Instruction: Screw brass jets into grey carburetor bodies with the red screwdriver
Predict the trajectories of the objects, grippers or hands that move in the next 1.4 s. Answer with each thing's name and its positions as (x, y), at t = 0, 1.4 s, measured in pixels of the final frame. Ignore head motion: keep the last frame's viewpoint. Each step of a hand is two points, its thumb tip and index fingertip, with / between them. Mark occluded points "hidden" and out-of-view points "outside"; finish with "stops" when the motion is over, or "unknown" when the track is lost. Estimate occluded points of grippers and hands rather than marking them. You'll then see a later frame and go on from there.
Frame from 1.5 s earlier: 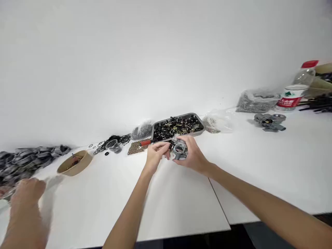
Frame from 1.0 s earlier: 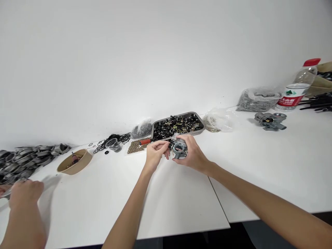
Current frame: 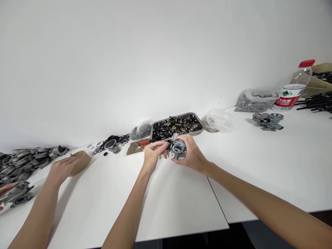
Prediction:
right hand: (175, 158)/(176, 139) (174, 164)/(173, 141)

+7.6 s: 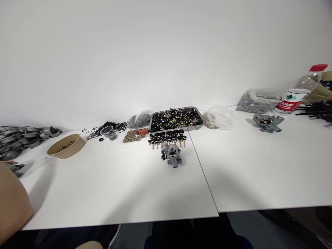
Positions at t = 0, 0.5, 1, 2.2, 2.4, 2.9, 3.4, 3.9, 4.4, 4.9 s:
small round brass plate: hidden hidden hidden hidden hidden hidden (171, 119) (170, 150) (171, 152) (172, 154)

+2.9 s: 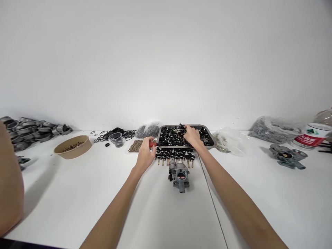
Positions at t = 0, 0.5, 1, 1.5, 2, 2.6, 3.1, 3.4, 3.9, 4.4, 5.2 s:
grey carburetor body: (180, 176) (180, 176) (180, 176) (180, 176) (180, 176) (180, 176) (180, 176) (181, 175) (183, 176) (183, 179) (186, 181)
red-handled screwdriver: (152, 144) (151, 144) (151, 144) (150, 144) (150, 144) (150, 143) (150, 144) (146, 140) (135, 136) (141, 139) (146, 136)
small round brass plate: hidden (183, 136) (181, 171) (181, 173) (182, 176) (182, 177) (181, 176) (183, 177) (185, 180) (184, 182) (185, 184)
left hand: (153, 146)/(154, 139) (155, 144)/(151, 139) (155, 144)/(152, 140) (156, 144)/(153, 140) (156, 144)/(153, 141) (156, 144)/(153, 141) (156, 142)/(155, 141) (151, 139)/(150, 137) (136, 133)/(136, 134) (140, 135)/(143, 137) (148, 131)/(151, 134)
right hand: (188, 135)/(185, 128) (185, 136)/(183, 136) (181, 168)/(177, 168) (181, 175)/(179, 175) (179, 176)/(174, 171) (179, 174)/(174, 171) (179, 186)/(170, 163) (181, 194)/(170, 167) (180, 193)/(173, 171) (179, 187)/(174, 171) (179, 186)/(175, 172)

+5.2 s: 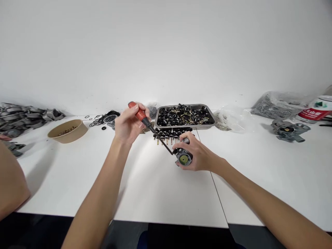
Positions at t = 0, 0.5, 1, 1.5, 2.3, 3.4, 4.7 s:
red-handled screwdriver: (142, 116) (118, 110) (118, 119) (119, 119) (125, 118) (123, 120) (119, 119)
left hand: (141, 105)/(145, 109) (113, 98)/(116, 104) (123, 114)/(123, 118) (125, 114)/(124, 118) (122, 109)/(123, 115) (126, 113)/(125, 118) (123, 114)/(122, 117)
right hand: (178, 161)/(174, 149) (178, 161)/(174, 149) (179, 165)/(173, 151) (180, 169)/(171, 146) (181, 140)/(180, 140) (179, 140)/(179, 143) (180, 140)/(178, 142)

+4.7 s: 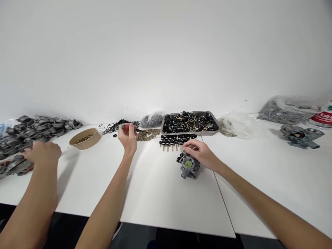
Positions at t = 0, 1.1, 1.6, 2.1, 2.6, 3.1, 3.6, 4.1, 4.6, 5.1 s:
red-handled screwdriver: (129, 128) (156, 137) (156, 137) (149, 133) (142, 129) (147, 130) (150, 130) (176, 110) (176, 115) (182, 126)
left hand: (133, 123)/(132, 126) (158, 129)/(157, 135) (157, 128)/(156, 135) (151, 125)/(150, 131) (140, 120)/(143, 126) (145, 122)/(148, 127) (151, 123)/(152, 127) (187, 110)/(181, 108) (188, 115)/(184, 115) (194, 137)/(190, 129)
right hand: (184, 147)/(183, 149) (184, 145)/(183, 149) (184, 146)/(183, 149) (183, 147)/(182, 150) (180, 153)/(179, 150) (179, 155)/(178, 152) (179, 154)/(181, 154) (188, 146)/(189, 145) (190, 178)/(178, 152) (184, 178)/(176, 159)

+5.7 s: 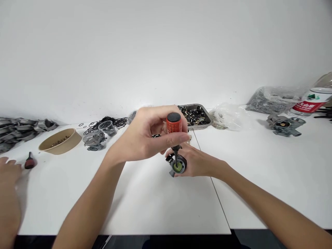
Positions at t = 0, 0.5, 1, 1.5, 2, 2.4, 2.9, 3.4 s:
red-handled screwdriver: (174, 129) (180, 134) (176, 137) (180, 138) stops
left hand: (190, 140)/(181, 133) (192, 146)/(194, 140) (189, 150)/(199, 132) (186, 148)/(202, 125) (184, 144)/(203, 124) (184, 140)/(205, 121) (184, 139)/(203, 124) (188, 140)/(202, 130)

